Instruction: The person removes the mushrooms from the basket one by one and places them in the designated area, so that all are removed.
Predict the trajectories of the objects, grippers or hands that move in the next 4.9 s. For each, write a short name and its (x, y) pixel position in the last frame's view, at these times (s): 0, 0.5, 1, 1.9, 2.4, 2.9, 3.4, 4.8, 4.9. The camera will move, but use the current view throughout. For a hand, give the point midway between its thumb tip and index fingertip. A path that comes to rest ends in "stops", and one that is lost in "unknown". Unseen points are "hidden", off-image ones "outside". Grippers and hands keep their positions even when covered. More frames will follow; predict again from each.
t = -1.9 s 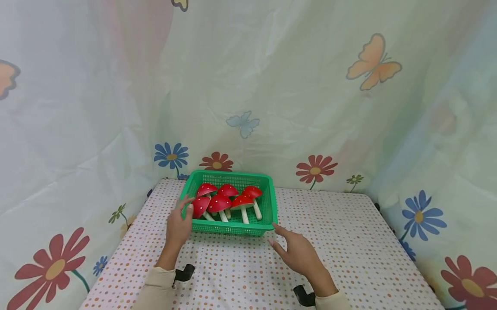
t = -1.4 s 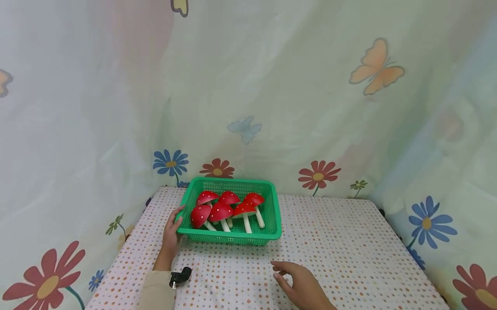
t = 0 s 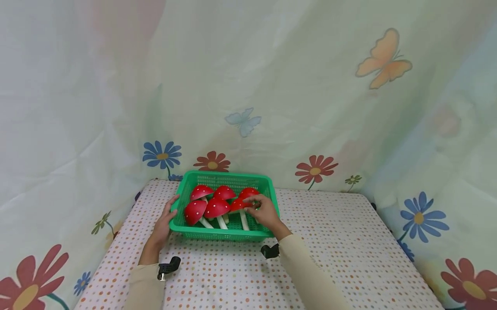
red-capped toy mushroom: (241, 207) (241, 207) (238, 206) (239, 205) (243, 199) (263, 181) (287, 185) (286, 198) (286, 198)
right hand: (256, 206) (261, 207) (258, 205) (259, 202) (265, 195) (289, 183) (310, 187) (286, 192) (276, 194)

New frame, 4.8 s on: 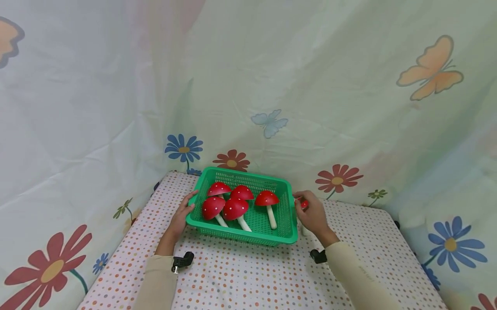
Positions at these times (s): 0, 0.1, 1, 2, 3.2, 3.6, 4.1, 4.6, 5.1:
red-capped toy mushroom: (236, 210) (236, 210) (236, 210) (231, 215) (282, 190) (318, 194) (337, 204) (334, 205) (331, 211)
right hand: (306, 198) (294, 200) (256, 207) (254, 210) (308, 191) (344, 196) (365, 209) (361, 213) (357, 219)

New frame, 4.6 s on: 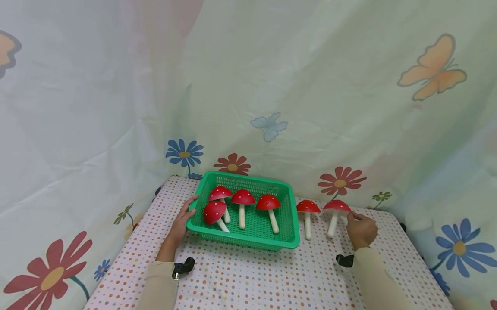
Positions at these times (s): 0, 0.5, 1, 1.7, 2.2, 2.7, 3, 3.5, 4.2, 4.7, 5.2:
red-capped toy mushroom: (337, 208) (334, 214) (343, 219) stops
right hand: (366, 216) (362, 222) (368, 223) (320, 196) (274, 180) (273, 177) (263, 187) (263, 203) (264, 199) stops

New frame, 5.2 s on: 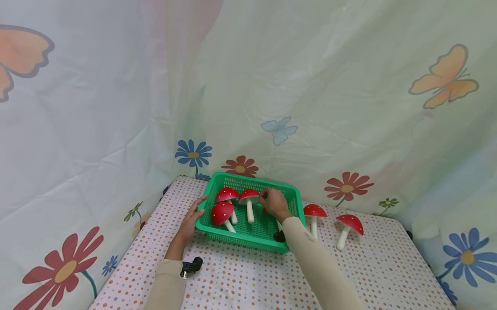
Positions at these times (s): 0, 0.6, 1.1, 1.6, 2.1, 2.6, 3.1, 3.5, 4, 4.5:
red-capped toy mushroom: (249, 197) (259, 188) (302, 191) (360, 209) (389, 226) (379, 232) (376, 234) (379, 237) stops
right hand: (271, 198) (284, 190) (330, 196) (389, 217) (414, 235) (405, 242) (402, 243) (377, 225) (308, 206) (296, 207)

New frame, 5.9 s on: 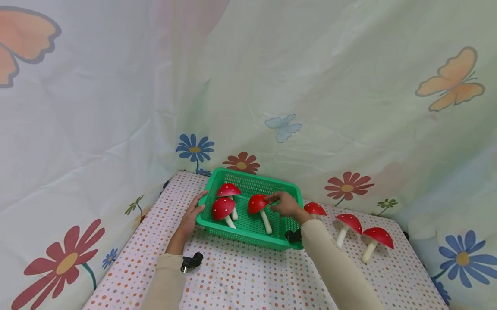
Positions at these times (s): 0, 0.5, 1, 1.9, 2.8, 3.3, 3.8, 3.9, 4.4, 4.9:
red-capped toy mushroom: (259, 205) (253, 204) (252, 204) (275, 188) (325, 242) (320, 243) (324, 247) stops
right hand: (279, 203) (269, 202) (268, 203) (299, 187) (346, 247) (344, 253) (354, 258) (358, 258) (357, 236) (312, 189)

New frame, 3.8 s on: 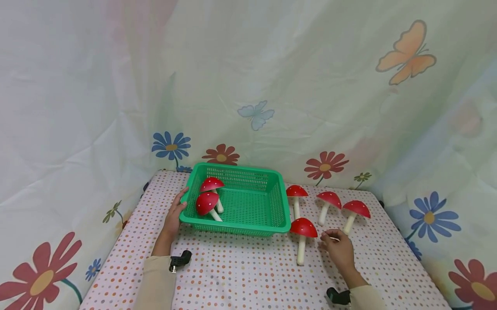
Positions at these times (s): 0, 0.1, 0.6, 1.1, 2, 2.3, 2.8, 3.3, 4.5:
red-capped toy mushroom: (211, 185) (211, 185) (211, 185) (211, 185) (211, 185) (211, 185) (213, 186) (212, 184) (241, 169)
right hand: (334, 234) (338, 234) (334, 214) (289, 176) (246, 171) (237, 183) (233, 186) (234, 185) (266, 168)

